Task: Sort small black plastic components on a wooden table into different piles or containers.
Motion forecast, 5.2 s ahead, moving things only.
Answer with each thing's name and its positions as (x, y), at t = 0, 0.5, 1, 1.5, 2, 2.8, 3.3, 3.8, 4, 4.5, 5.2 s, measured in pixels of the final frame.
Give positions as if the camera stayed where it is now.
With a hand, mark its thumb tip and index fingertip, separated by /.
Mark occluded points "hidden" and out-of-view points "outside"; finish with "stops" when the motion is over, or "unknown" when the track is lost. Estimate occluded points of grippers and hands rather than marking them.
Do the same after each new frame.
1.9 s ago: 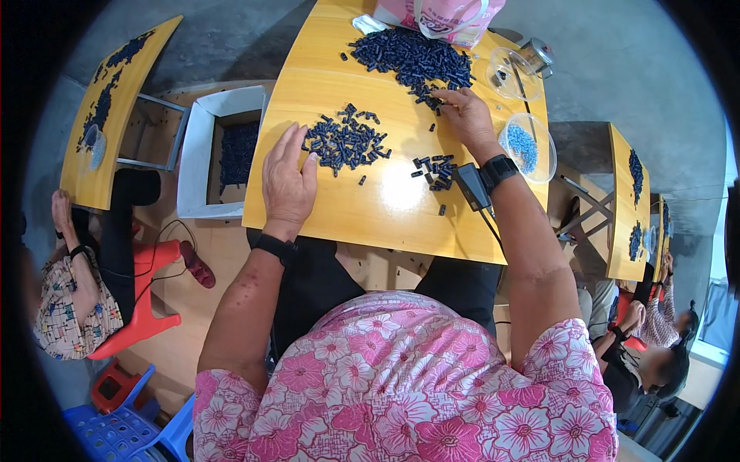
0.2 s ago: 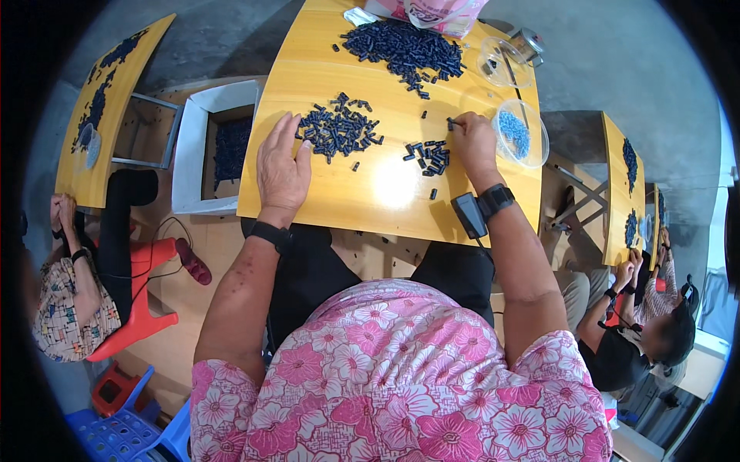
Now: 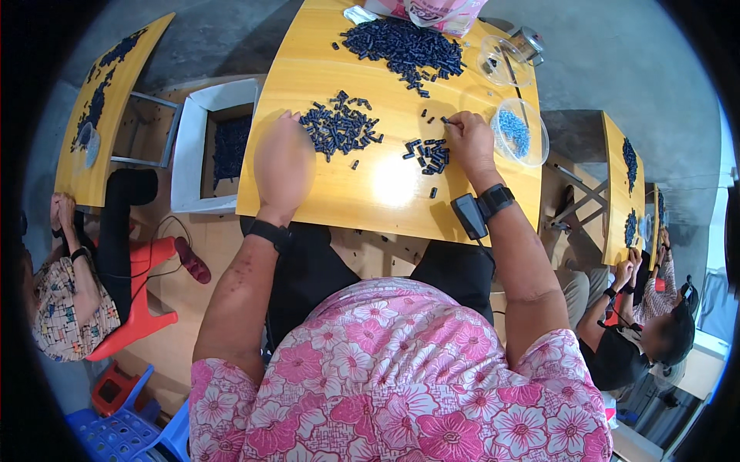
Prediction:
small black plastic piece: (423, 113) (423, 113) (423, 113) (412, 109) (410, 133) (400, 133) hidden hidden hidden hidden hidden
small black plastic piece: (430, 119) (430, 119) (430, 119) (415, 111) (413, 136) (403, 135) hidden hidden hidden hidden hidden
small black plastic piece: hidden hidden hidden hidden hidden hidden hidden (421, 92) (426, 105) (426, 105) (428, 115)
right hand: (448, 131)/(451, 121) (439, 128)/(439, 122) (433, 106)/(429, 100) (418, 115)/(412, 105) (428, 124)/(417, 115) (412, 136)/(400, 127) (408, 121)/(402, 113) (431, 104)/(426, 93) (429, 109)/(424, 103) (424, 96)/(413, 89) (432, 115)/(423, 108)

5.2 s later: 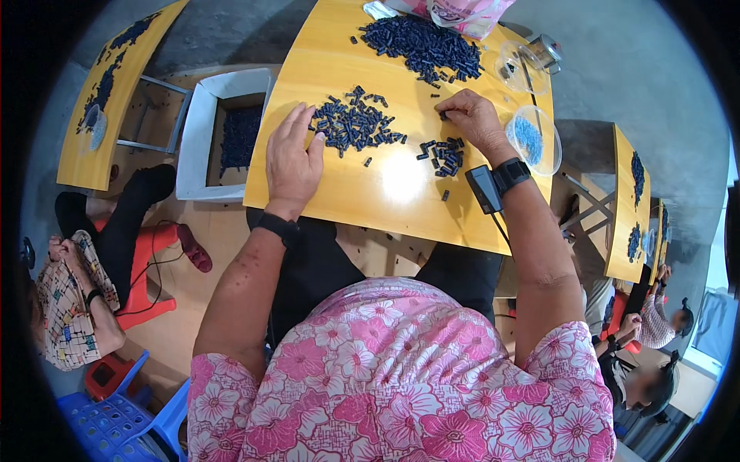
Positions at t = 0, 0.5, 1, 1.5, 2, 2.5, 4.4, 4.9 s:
small black plastic piece: (443, 115) (449, 134) hidden hidden hidden hidden hidden hidden
small black plastic piece: hidden hidden hidden hidden hidden hidden (421, 89) (408, 107)
right hand: (448, 116)/(439, 108) (455, 132)/(449, 128) (451, 104)/(447, 91) (440, 98)/(436, 90) (438, 91)/(434, 77) (441, 89)/(437, 78) (424, 102)/(420, 92) (437, 117)/(430, 110)

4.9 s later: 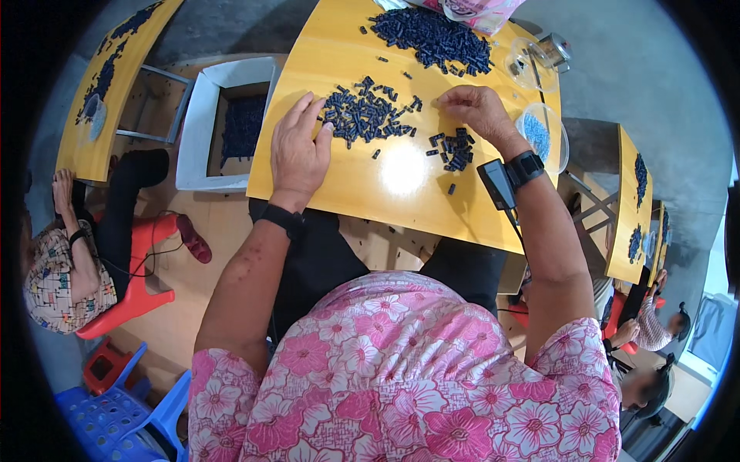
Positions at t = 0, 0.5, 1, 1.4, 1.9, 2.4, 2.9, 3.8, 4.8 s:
small black plastic piece: (382, 59) (382, 59) (382, 63) (377, 82) hidden hidden hidden hidden hidden
small black plastic piece: hidden hidden hidden hidden hidden hidden (460, 84) (460, 120) hidden
right hand: (446, 111)/(439, 104) (435, 93)/(426, 73) (404, 79)/(387, 64) (402, 89)/(379, 80) (409, 90)/(390, 78) (461, 82)/(460, 72) (464, 88)/(460, 83) (457, 77)/(447, 66) (441, 90)/(427, 81)

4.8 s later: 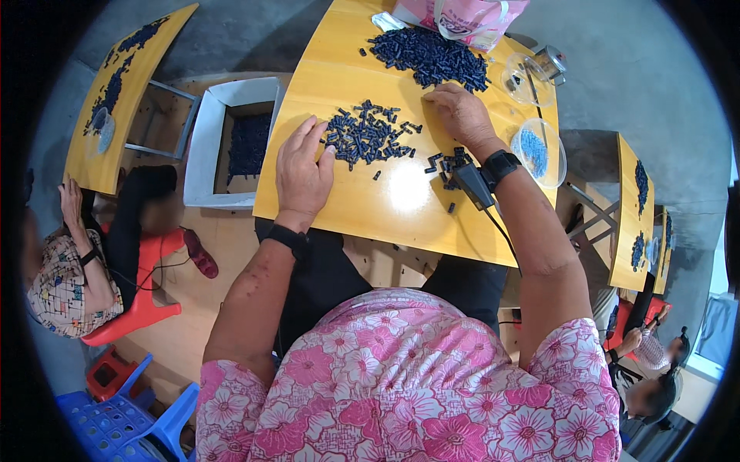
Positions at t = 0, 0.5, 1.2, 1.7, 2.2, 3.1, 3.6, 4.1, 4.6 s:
right hand: (439, 109)/(426, 101) (455, 140)/(446, 132) (444, 128)/(442, 124) (426, 142)/(421, 137) (439, 160)/(435, 153) (448, 109)/(446, 100) (447, 100)/(443, 86) (447, 93)/(445, 83) (436, 97)/(431, 86)

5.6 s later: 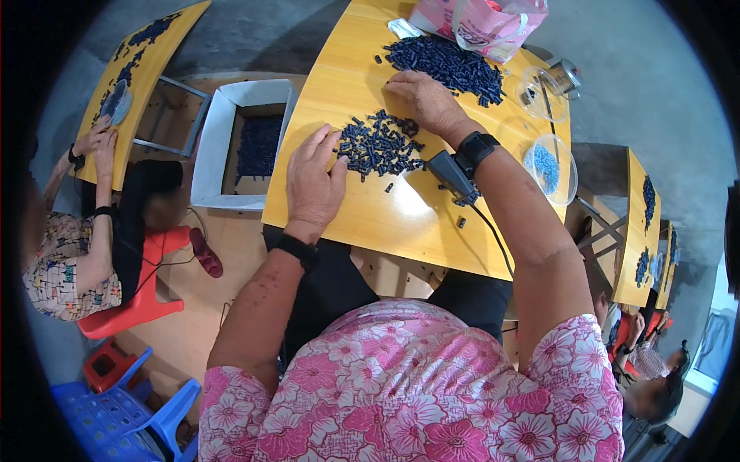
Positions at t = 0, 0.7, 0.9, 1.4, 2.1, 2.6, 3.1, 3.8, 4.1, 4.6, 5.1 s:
right hand: (408, 99)/(388, 88) (456, 115)/(433, 108) (458, 123)/(439, 117) (471, 111)/(461, 100) (457, 108)/(452, 99) (455, 106)/(452, 100) (461, 122)/(458, 117) (464, 140)/(462, 132) (466, 124)/(460, 111) (441, 126)/(433, 115) (443, 100)/(435, 84)

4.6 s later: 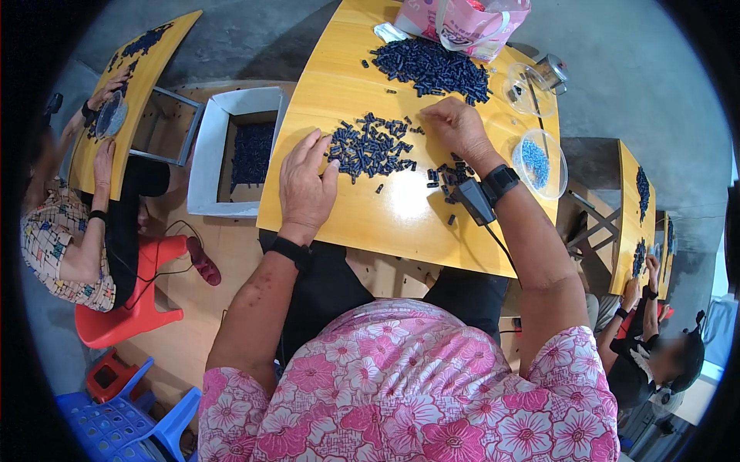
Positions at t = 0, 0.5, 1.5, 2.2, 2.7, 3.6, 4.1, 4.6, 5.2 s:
small black plastic piece: hidden hidden hidden hidden hidden (417, 98) (417, 98) (417, 98) (421, 113)
right hand: (431, 127)/(422, 116) (432, 100)/(423, 85) (451, 110)/(445, 99) (457, 142)/(454, 137) (426, 143)/(418, 126) (431, 100)/(425, 91) (429, 101)/(422, 89) (429, 101)/(421, 92) (426, 116)/(422, 112)

